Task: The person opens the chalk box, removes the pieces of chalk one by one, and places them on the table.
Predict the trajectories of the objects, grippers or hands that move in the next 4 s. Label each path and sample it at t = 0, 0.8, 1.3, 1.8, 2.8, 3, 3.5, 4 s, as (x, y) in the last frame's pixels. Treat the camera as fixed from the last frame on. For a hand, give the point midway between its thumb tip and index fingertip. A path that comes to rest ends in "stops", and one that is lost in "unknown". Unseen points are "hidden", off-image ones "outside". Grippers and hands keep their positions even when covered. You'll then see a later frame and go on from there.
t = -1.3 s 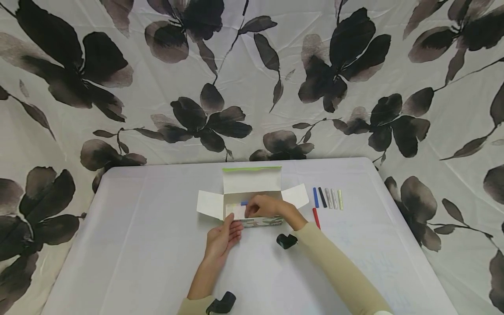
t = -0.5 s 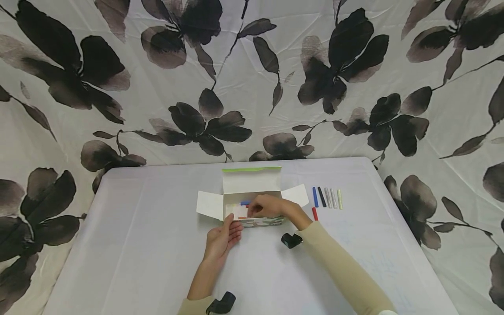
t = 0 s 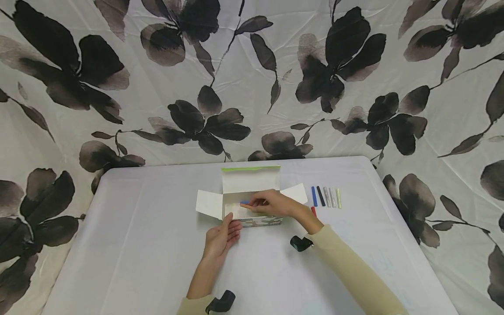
orange chalk stick: (250, 207) (274, 189) (294, 181) (318, 187) (327, 216) (326, 218) (320, 220) (318, 219)
right hand: (244, 208) (266, 189) (287, 181) (309, 187) (319, 215) (318, 217) (315, 217) (313, 203)

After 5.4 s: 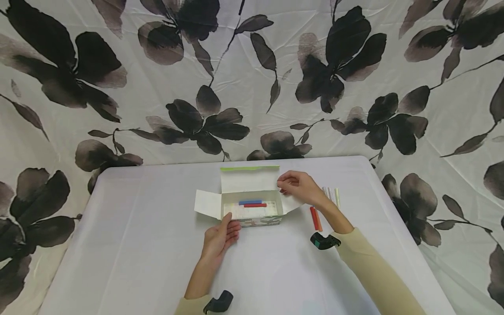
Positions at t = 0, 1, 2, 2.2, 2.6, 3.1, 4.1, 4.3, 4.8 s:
green chalk stick: hidden hidden hidden hidden hidden (262, 205) (295, 191) (305, 192) (324, 196)
right hand: (271, 183) (239, 212) (241, 218) (241, 218) (240, 213) (249, 192) (287, 178) (296, 178) (316, 185)

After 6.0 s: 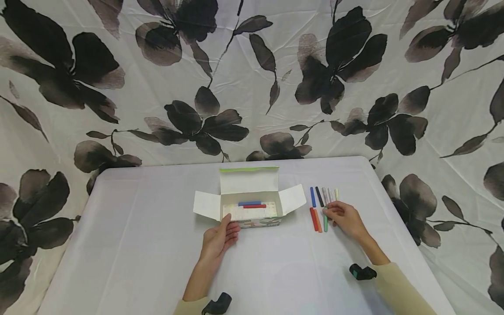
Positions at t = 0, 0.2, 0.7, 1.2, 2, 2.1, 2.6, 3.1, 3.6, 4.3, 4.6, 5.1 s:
right hand: (317, 209) (316, 208) (317, 197) (311, 182) (282, 179) (277, 180) (259, 193) (248, 203) stops

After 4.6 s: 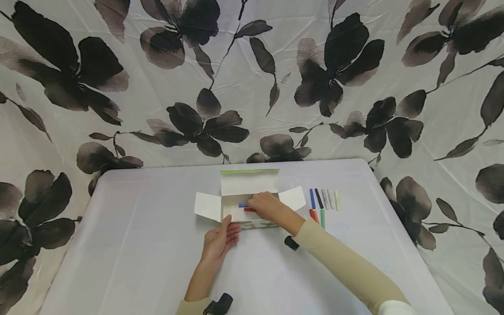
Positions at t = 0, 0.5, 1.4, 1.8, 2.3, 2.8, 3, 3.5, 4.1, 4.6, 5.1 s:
red chalk stick: (251, 210) (256, 205) (276, 188) (294, 184) (315, 189) (329, 203) (331, 208) (330, 217) (329, 222) stops
right hand: (247, 207) (249, 207) (269, 190) (286, 186) (308, 190) (321, 202) (322, 207) (322, 217) (322, 221) (323, 206) (316, 187)

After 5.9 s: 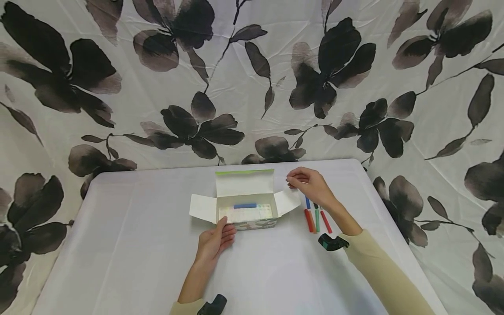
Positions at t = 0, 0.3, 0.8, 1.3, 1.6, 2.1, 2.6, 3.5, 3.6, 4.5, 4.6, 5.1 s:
blue chalk stick: (246, 206) (246, 206) (246, 206) (246, 206) (246, 206) (244, 211) (237, 212) (258, 197) (260, 195) (288, 184) (293, 184) (313, 189)
right hand: (280, 178) (267, 182) (250, 196) (241, 206) (239, 207) (242, 211) (238, 210) (252, 199) (253, 198) (281, 185) (286, 184) (306, 189)

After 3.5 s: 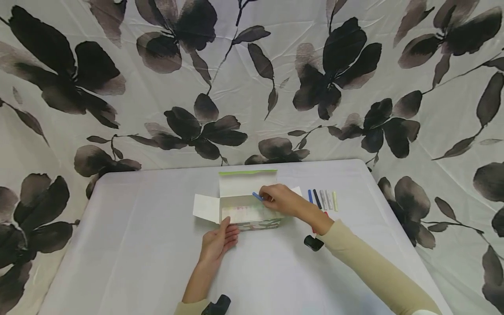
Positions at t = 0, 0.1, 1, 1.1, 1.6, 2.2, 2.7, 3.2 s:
blue chalk stick: (261, 199) (262, 197) (291, 186) (296, 186) (316, 192) (329, 209) (338, 221) (337, 225)
right hand: (254, 201) (256, 200) (283, 187) (288, 187) (308, 192) (322, 207) (329, 220) (329, 224)

